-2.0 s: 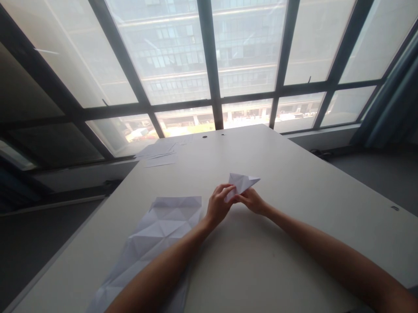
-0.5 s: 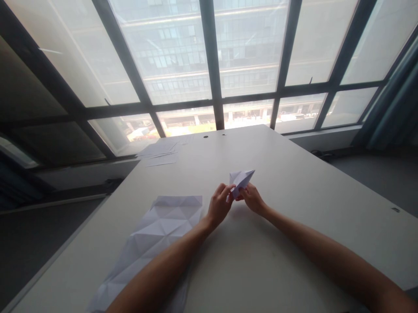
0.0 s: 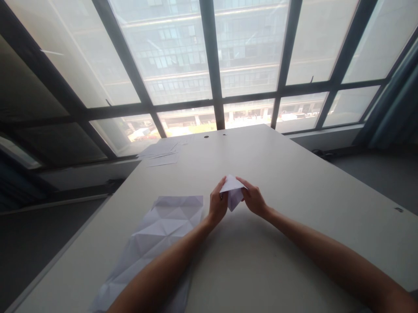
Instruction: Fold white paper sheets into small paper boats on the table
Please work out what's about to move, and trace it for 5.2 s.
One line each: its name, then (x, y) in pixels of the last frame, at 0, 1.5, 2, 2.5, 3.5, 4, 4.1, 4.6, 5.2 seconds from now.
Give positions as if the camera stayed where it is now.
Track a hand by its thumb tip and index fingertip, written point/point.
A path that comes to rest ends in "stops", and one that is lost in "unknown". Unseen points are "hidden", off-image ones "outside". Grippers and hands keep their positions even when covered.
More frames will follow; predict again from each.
small folded white paper: (233, 190) (234, 190) (238, 189) (234, 195) (237, 187) (228, 179) (224, 177) (228, 181) (232, 184)
left hand: (228, 188)/(227, 177) (228, 188)/(225, 179) (223, 184)/(229, 190) (229, 188)/(231, 189) (234, 191)/(237, 195) (226, 184)/(230, 187) (223, 183)/(227, 185) (226, 187)/(231, 191) (229, 188)/(232, 193)
right hand: (241, 188)/(235, 180) (239, 197)/(239, 195) (244, 185)/(245, 189) (241, 192)/(243, 193) (248, 179)/(248, 187) (245, 185)/(242, 193) (249, 180)/(244, 188) (242, 186)/(242, 198) (245, 199)/(244, 203)

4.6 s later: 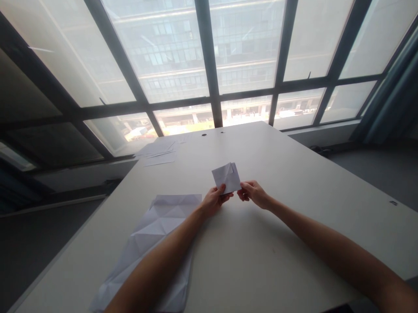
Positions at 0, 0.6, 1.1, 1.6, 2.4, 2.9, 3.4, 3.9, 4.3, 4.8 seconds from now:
small folded white paper: (227, 178) (230, 182) (232, 183) (231, 182) (224, 177) (229, 180) (230, 190) (235, 190) (236, 184) (241, 177)
left hand: (224, 184)/(229, 188) (227, 186)/(230, 190) (229, 187)/(232, 192) (227, 185)/(230, 190) (223, 182)/(226, 184) (227, 185)/(230, 189) (228, 186)/(230, 187) (223, 181)/(230, 184) (230, 187)/(233, 189) (224, 182)/(226, 181)
right hand: (240, 183)/(240, 195) (243, 196)/(243, 200) (245, 198)/(246, 203) (243, 194)/(244, 198) (241, 180)/(238, 191) (241, 180)/(238, 189) (237, 189)/(236, 193) (241, 182)/(243, 189) (243, 181)/(241, 182) (248, 178)/(247, 178)

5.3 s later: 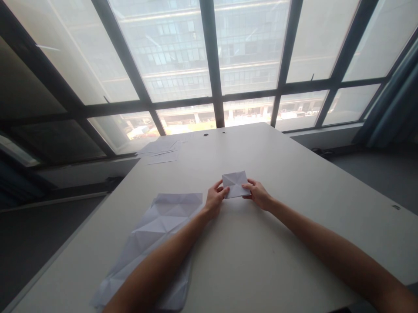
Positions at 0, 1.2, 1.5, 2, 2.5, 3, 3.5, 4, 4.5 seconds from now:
small folded white paper: (236, 184) (240, 194) stops
left hand: (231, 187)/(227, 179) (228, 193)/(230, 185) (228, 192)/(229, 185) (227, 190)/(229, 185) (226, 191)/(228, 183) (226, 195)/(238, 188) (240, 204)/(238, 188) (239, 202)/(234, 186) (226, 191)/(229, 190)
right hand: (242, 186)/(240, 180) (247, 187)/(243, 188) (246, 186)/(242, 186) (245, 187)/(241, 188) (245, 187)/(241, 187) (246, 187)/(242, 187) (248, 184)/(242, 181) (236, 198)/(238, 184) (242, 190)/(241, 184)

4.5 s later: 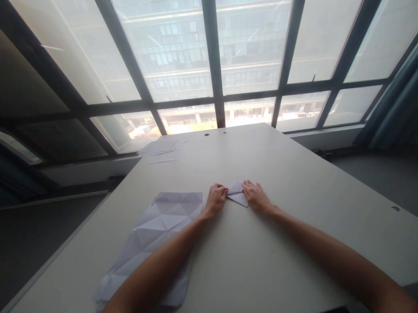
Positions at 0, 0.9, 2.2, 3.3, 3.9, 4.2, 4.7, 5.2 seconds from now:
left hand: (227, 190)/(229, 190) (227, 188)/(231, 193) (226, 184)/(227, 182) (232, 187)/(234, 189) (225, 182)/(228, 185) (227, 184)/(230, 188) (231, 187)/(233, 190) (220, 179)/(229, 184)
right hand: (242, 190)/(241, 184) (243, 190)/(245, 177) (244, 185)/(244, 183) (240, 185)/(242, 189) (245, 180)/(248, 190) (241, 187)/(241, 185) stops

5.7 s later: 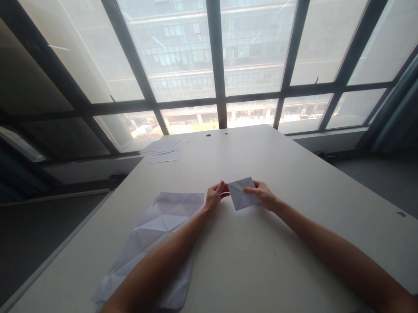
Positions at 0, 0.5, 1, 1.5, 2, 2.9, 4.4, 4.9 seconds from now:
small folded white paper: (243, 193) (238, 196) (233, 190) (237, 194) (244, 197) (246, 200) (240, 199) (234, 190)
left hand: (224, 182)/(230, 187) (234, 190)/(234, 194) (228, 184)/(229, 186) (232, 189)/(233, 191) (232, 187)/(232, 193) (234, 190)/(233, 183) (229, 186)/(228, 184) (231, 188)/(234, 189)
right hand: (244, 189)/(242, 186) (240, 192)/(239, 189) (242, 189)/(242, 196) (244, 185)/(244, 174) (246, 183)/(247, 186) (245, 188)/(246, 188) (239, 197)/(242, 203) (240, 192)/(243, 199)

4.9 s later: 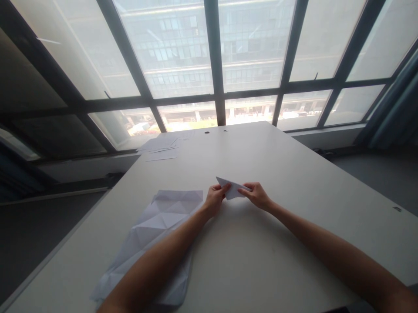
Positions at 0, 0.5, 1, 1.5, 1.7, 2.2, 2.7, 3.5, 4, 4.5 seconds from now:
small folded white paper: (233, 188) (231, 189) (229, 191) (229, 185) (229, 185) (234, 188) (233, 189) (229, 186) (230, 186) (243, 186)
left hand: (230, 185)/(232, 186) (225, 182)/(227, 181) (223, 182)/(216, 176) (228, 184)/(220, 176) (228, 185)/(220, 176) (232, 188)/(224, 176) (234, 188)/(234, 184) (227, 182)/(231, 179) (220, 178)/(225, 178) (234, 189)/(232, 187)
right hand: (239, 189)/(241, 196) (238, 194)/(235, 189) (235, 208)/(234, 180) (244, 183)/(237, 178) (241, 189)/(236, 183) (241, 188)/(244, 194) (242, 187)/(242, 194) (240, 186)/(239, 189) (243, 183)/(240, 187) (249, 176)/(247, 181)

